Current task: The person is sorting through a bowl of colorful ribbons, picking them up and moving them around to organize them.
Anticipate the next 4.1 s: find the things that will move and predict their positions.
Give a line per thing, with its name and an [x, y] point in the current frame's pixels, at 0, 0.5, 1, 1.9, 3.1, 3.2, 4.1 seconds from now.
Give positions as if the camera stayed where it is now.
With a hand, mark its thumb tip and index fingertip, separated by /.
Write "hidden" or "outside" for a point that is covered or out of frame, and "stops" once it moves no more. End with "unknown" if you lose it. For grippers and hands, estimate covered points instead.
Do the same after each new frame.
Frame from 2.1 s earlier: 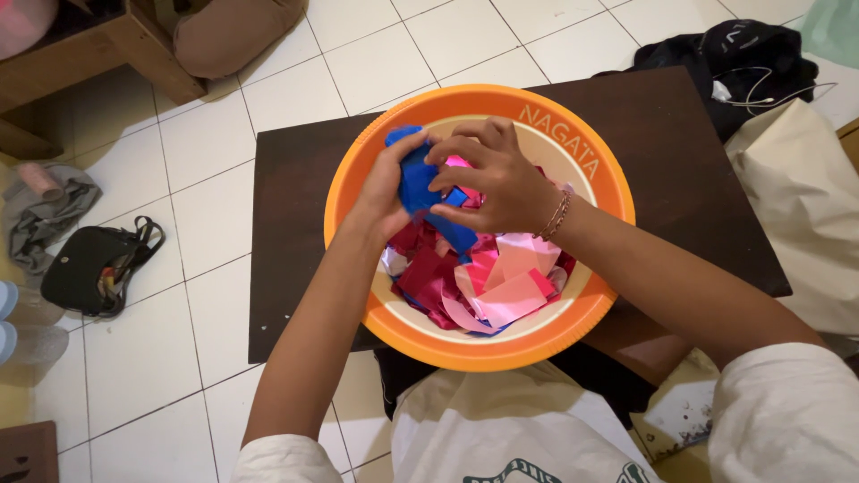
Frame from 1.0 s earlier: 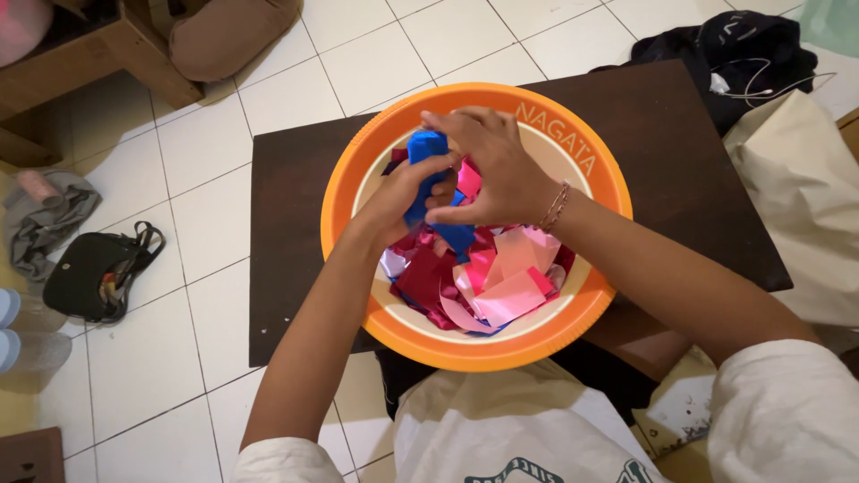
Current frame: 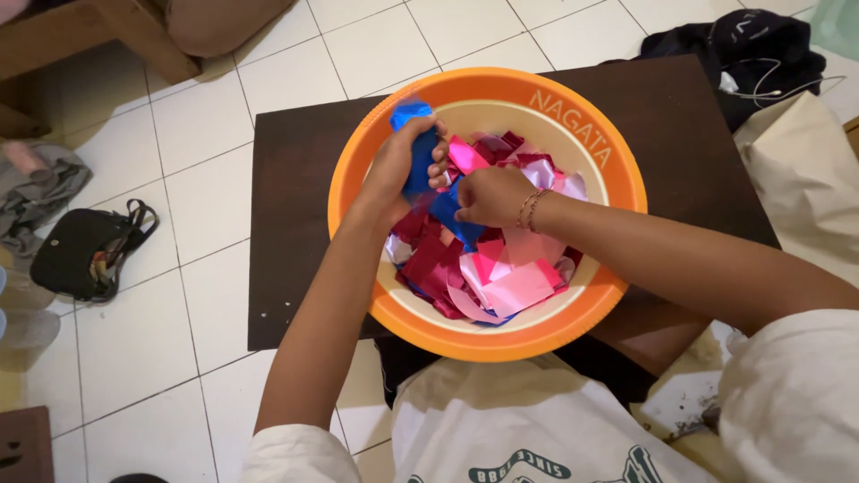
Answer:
stack of blue ribbon pieces: [417, 150] [407, 144] [408, 138] [422, 148] [450, 170] [450, 170] [425, 169]
blue ribbon piece: [458, 219] [455, 185] [452, 158] [457, 193] [452, 168] [451, 168] hidden
left hand: [432, 114]/[440, 128] [426, 111]/[430, 124] [429, 109]/[432, 132] [437, 109]/[450, 143] [466, 167]/[472, 155] [467, 172]/[474, 159] [431, 110]/[444, 134]
right hand: [459, 219]/[468, 212] [464, 185]/[465, 177] [462, 167]/[464, 168] [474, 183]/[471, 177] [470, 147]/[477, 130] [467, 145]/[462, 108] [427, 197]/[427, 171]

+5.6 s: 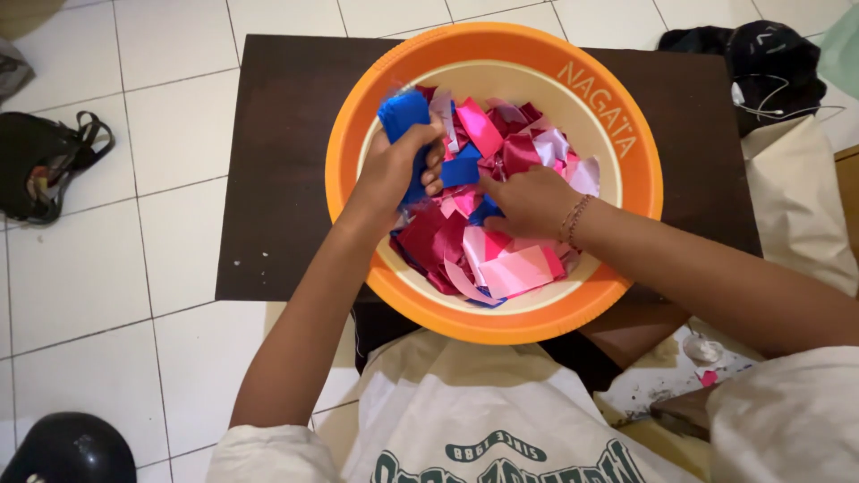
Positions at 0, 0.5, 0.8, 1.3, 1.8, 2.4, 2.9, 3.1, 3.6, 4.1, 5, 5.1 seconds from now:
stack of blue ribbon pieces: [407, 145] [413, 146] [412, 146] [444, 142] [437, 137] [450, 156] [423, 126] [425, 143] [445, 170] [459, 165] [437, 158] [437, 160]
blue ribbon piece: [485, 211] [484, 191] [496, 139] [503, 142] [484, 144] [501, 142] [531, 170] [531, 177] [453, 185] [461, 162] hidden hidden
left hand: [440, 121]/[436, 140] [441, 126]/[444, 135] [442, 130]/[443, 133] [488, 168]/[477, 137] [478, 161]/[464, 152] [489, 176]/[477, 166] [466, 145]/[467, 131] [446, 103]/[467, 130] [436, 103]/[468, 145] [496, 170]/[483, 165] [455, 131]/[453, 139] [455, 126]/[454, 140]
right hand: [489, 225]/[483, 185] [487, 184]/[484, 176] [514, 115]/[511, 115] [527, 126]/[520, 123] [558, 110]/[548, 99] [518, 137]/[514, 126] [552, 149]/[565, 159] [557, 149]/[566, 165] [480, 181]/[481, 168] [486, 155]/[496, 135] [449, 206]/[460, 169] [448, 204]/[458, 173]

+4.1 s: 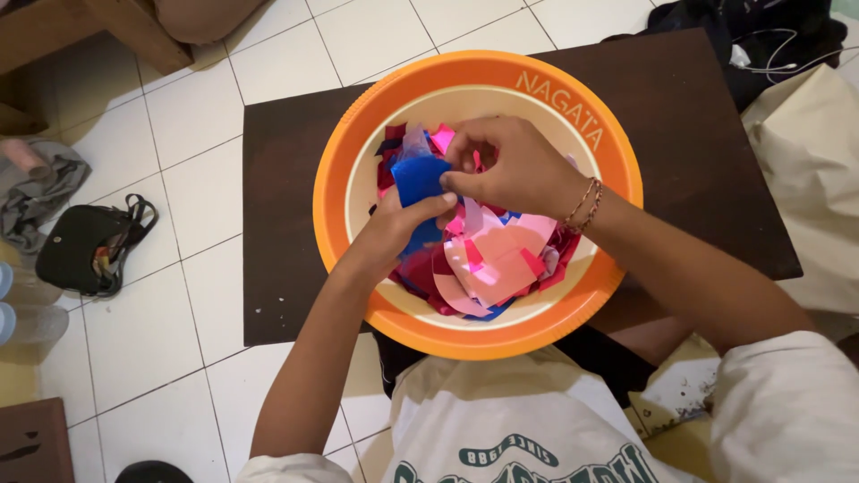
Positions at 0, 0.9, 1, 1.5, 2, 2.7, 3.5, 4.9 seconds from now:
stack of blue ribbon pieces: [421, 196] [397, 194] [398, 195] [405, 187] [379, 184] [373, 179] [381, 180] [382, 175]
blue ribbon piece: hidden hidden hidden [463, 213] [463, 213] [463, 213] [457, 216] [455, 156]
left hand: [454, 195]/[446, 192] [411, 167]/[412, 174] [410, 162]/[413, 174] [422, 199]/[439, 185] [401, 170]/[428, 165] [383, 149]/[392, 165] [394, 150]/[401, 165] [406, 145]/[418, 155]
right hand: [446, 182]/[453, 163] [414, 236]/[416, 202] [415, 234]/[416, 205] [469, 159]/[444, 113] [447, 192]/[442, 199] [498, 126]/[481, 112] [473, 208]/[468, 202] [475, 152]/[472, 146]

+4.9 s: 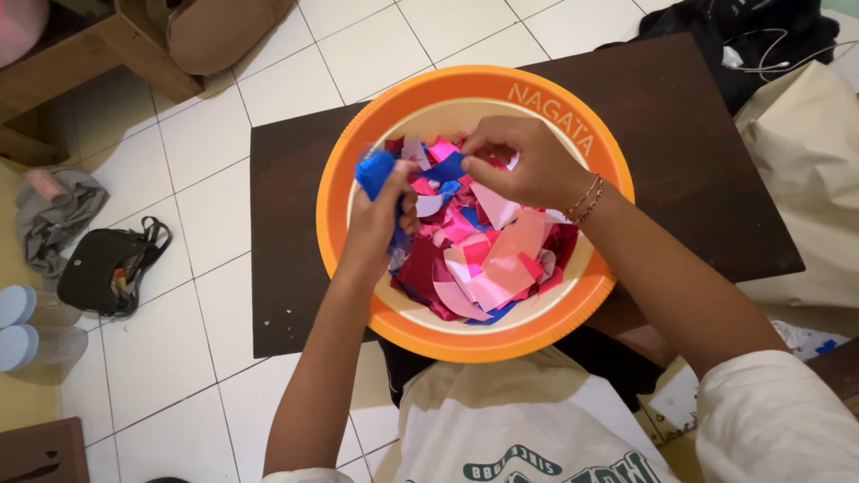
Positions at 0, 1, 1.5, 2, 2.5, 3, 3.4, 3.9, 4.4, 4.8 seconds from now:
stack of blue ribbon pieces: [381, 190] [431, 214] [433, 216] [432, 208] [442, 219] [421, 201] [396, 199] [397, 201] [394, 200] [416, 190]
blue ribbon piece: [444, 169] [432, 210] hidden hidden hidden hidden hidden hidden hidden hidden
blue ribbon piece: hidden hidden hidden hidden [495, 317] [495, 317] [484, 323] [472, 331] [476, 283] [457, 217]
left hand: [403, 161]/[416, 170] [452, 209]/[455, 200] [453, 209]/[460, 206] [447, 180]/[448, 193] [450, 178]/[460, 195] [428, 175]/[446, 179] [402, 173]/[416, 179] [404, 175]/[419, 179] [400, 175]/[418, 181] [458, 213]/[447, 194]
right hand: [470, 165]/[466, 159] [442, 191]/[444, 188] [448, 182]/[432, 157] [446, 267]/[417, 165] [448, 264]/[418, 168] [450, 247]/[422, 152] [475, 333]/[493, 315] [494, 330]/[499, 331] [482, 255]/[487, 259] [477, 199]/[476, 201]

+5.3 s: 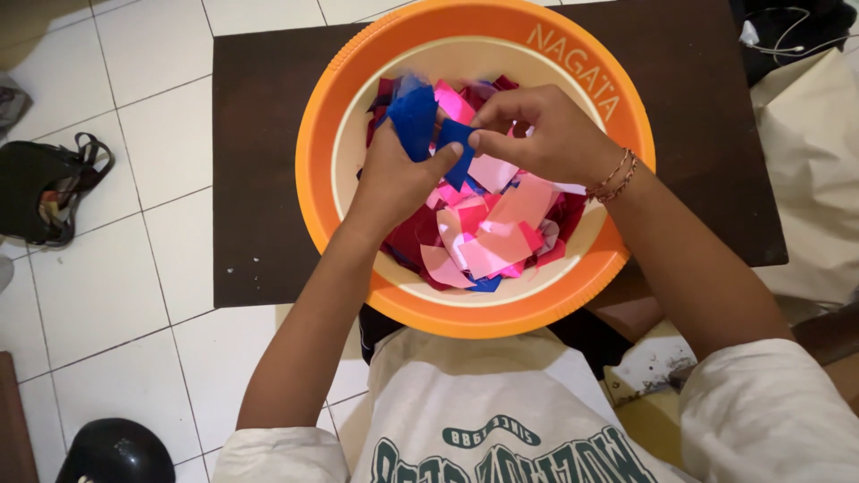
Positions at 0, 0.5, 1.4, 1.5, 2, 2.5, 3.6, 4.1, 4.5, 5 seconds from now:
stack of blue ribbon pieces: [413, 121] [436, 154] [442, 157] [441, 155] [404, 135] [403, 132] [405, 130] [381, 109] [404, 128] [434, 148]
blue ribbon piece: [486, 284] [486, 284] [486, 284] [486, 284] [486, 284] [475, 272] [449, 217] [447, 177] [475, 246] [448, 148]
left hand: [461, 150]/[440, 121] [435, 84]/[454, 154] [469, 143]/[474, 147] [474, 140]/[475, 142] [427, 97]/[432, 106] [432, 102]/[432, 109] [436, 101]/[436, 105] [408, 76]/[418, 99] [402, 61]/[433, 113] [425, 66]/[447, 116]
right hand: [480, 146]/[476, 141] [479, 126]/[477, 126] [473, 129]/[480, 112] [475, 121]/[479, 108] [490, 174]/[479, 170] [506, 261]/[488, 276] [466, 231]/[460, 214] [477, 175]/[476, 170] [488, 219]/[481, 223] [471, 127]/[470, 124]

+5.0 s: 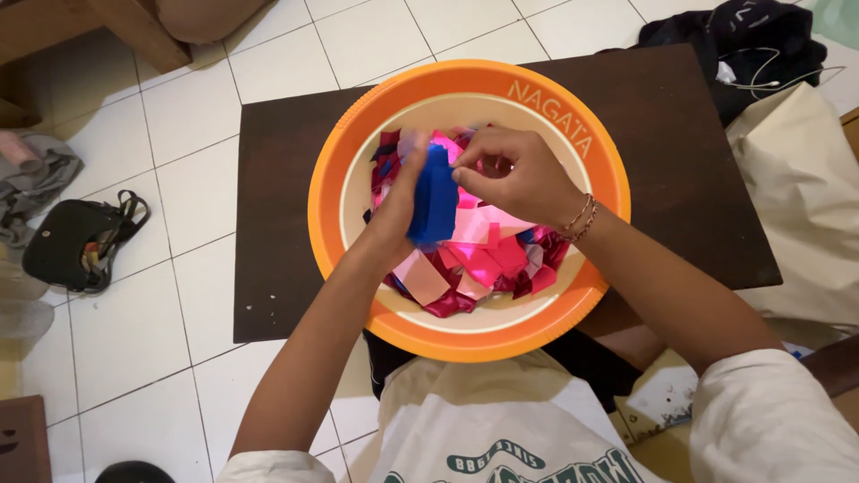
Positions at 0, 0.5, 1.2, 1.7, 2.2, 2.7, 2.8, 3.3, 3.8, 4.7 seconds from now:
stack of blue ribbon pieces: [429, 196] [437, 198] [437, 206] [420, 190] [378, 174] [395, 184] [391, 184] [390, 181] [384, 180] [392, 168]
blue ribbon piece: hidden hidden hidden hidden hidden [412, 288] [412, 288] [417, 296] [418, 262] [451, 179]
left hand: [419, 130]/[441, 169] [457, 198]/[456, 187] [462, 199]/[460, 193] [436, 166]/[432, 171] [393, 146]/[397, 144] [421, 170]/[430, 170] [416, 168]/[426, 168] [415, 166]/[420, 175] [409, 165]/[417, 165] [445, 186]/[432, 168]
right hand: [461, 177]/[460, 175] [462, 170]/[464, 167] [454, 174]/[443, 151] [426, 231]/[428, 207] [465, 198]/[453, 211] [457, 279]/[460, 275] [464, 260]/[468, 255] [439, 295]/[402, 286] [426, 254]/[421, 246] [472, 169]/[466, 172]

